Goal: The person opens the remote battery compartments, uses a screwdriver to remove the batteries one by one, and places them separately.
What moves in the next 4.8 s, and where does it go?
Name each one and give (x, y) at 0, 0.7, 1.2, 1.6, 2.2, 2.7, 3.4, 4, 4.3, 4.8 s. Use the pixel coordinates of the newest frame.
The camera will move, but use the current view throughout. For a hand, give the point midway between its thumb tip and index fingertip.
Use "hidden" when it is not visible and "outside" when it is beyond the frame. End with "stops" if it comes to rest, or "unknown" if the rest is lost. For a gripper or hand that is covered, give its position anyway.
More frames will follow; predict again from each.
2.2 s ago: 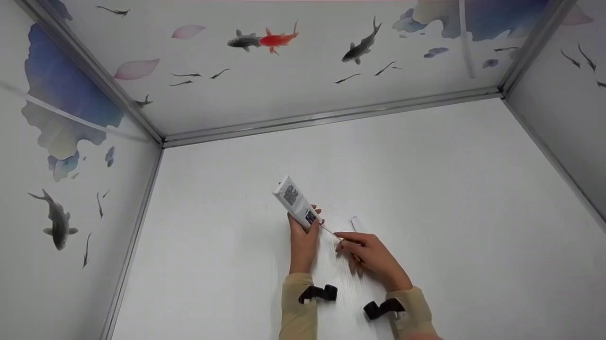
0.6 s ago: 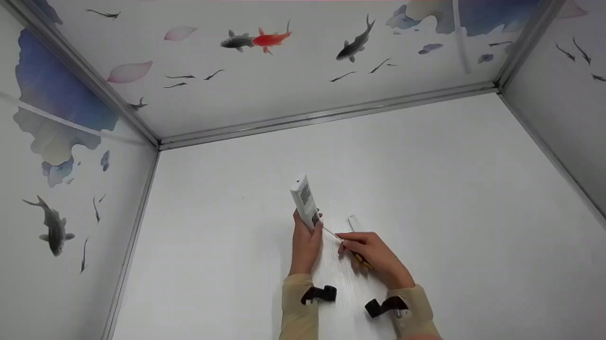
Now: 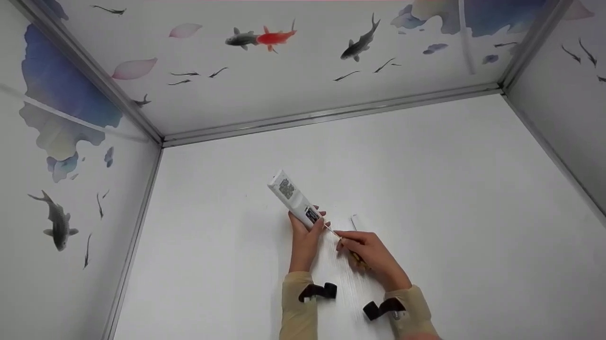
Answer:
white remote control: (295, 199) (286, 206) (293, 207) (298, 207) (301, 207) stops
black and yellow screwdriver: (344, 243) (345, 237) (352, 227) (382, 215) (400, 210) (393, 211) (391, 219) stops
right hand: (344, 236) (346, 234) (355, 224) (384, 211) (404, 206) (394, 210) (391, 215) (392, 213) (394, 211) (363, 220)

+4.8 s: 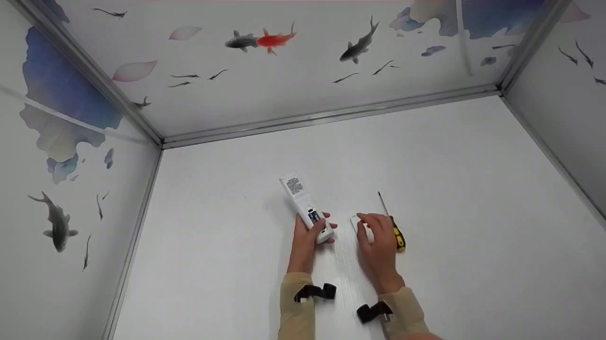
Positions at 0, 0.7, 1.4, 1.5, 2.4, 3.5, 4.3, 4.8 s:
white remote control: (306, 207) (311, 207) (320, 206) (321, 206) (328, 205) (334, 212) stops
left hand: (324, 215) (328, 215) (334, 217) (335, 218) (337, 220) stops
right hand: (362, 220) (338, 229) (340, 228) (341, 228) (344, 227) (339, 234) stops

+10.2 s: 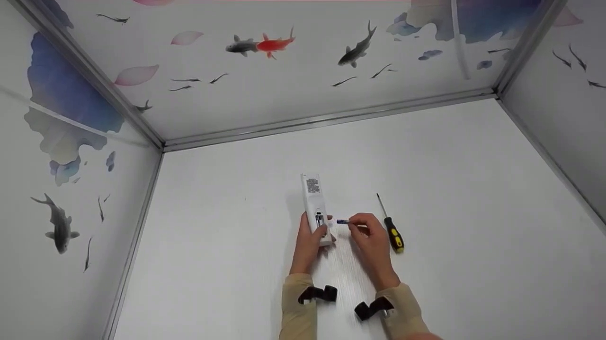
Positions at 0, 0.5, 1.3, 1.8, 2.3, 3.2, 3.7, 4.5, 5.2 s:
white remote control: (316, 208) (316, 208) (316, 208) (316, 208) (316, 208) (314, 209) (315, 207) (303, 204) (296, 205)
black and yellow screwdriver: (389, 223) (389, 223) (389, 223) (389, 223) (389, 223) (390, 221) (393, 216) (336, 239) (333, 241)
white battery cover: hidden (354, 221) (367, 218) stops
left hand: (325, 216) (325, 216) (326, 216) (325, 216) (324, 216) (323, 216) (323, 216) (314, 212) (305, 210)
right hand: (353, 224) (350, 229) (351, 231) (350, 227) (372, 219) (391, 220) (393, 215) (339, 239) (336, 241)

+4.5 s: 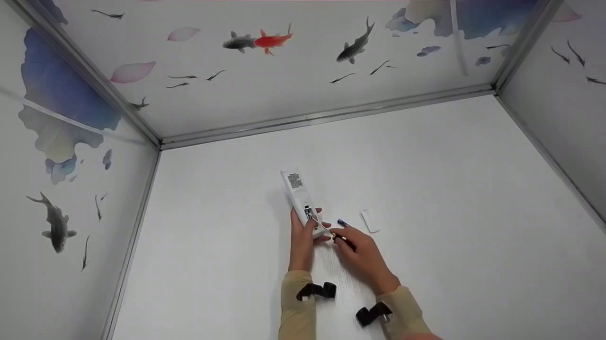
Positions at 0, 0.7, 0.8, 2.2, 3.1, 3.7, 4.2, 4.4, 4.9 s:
white remote control: (302, 201) (295, 203) (293, 203) (287, 196) (306, 195) (302, 194) stops

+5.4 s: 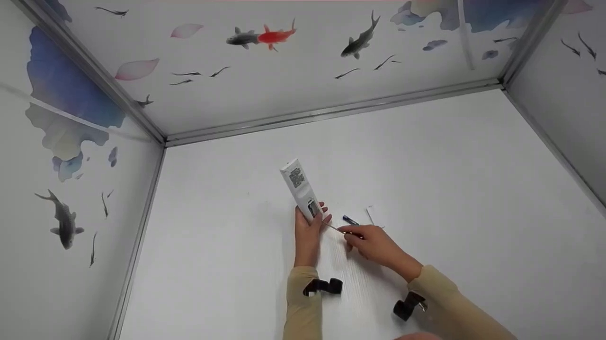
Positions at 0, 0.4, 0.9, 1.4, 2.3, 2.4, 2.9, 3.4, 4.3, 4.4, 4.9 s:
white remote control: (303, 191) (299, 191) (302, 191) (300, 192) (294, 192) (293, 192) (293, 193) (289, 194) (286, 198) (285, 200) (283, 203)
black and yellow screwdriver: (347, 233) (346, 232) (348, 232) (349, 229) (344, 234) (344, 236) (342, 239) (339, 240) (336, 242) stops
right hand: (345, 234) (343, 233) (345, 232) (345, 230) (339, 233) (339, 234) (339, 236) (337, 237) (333, 241) stops

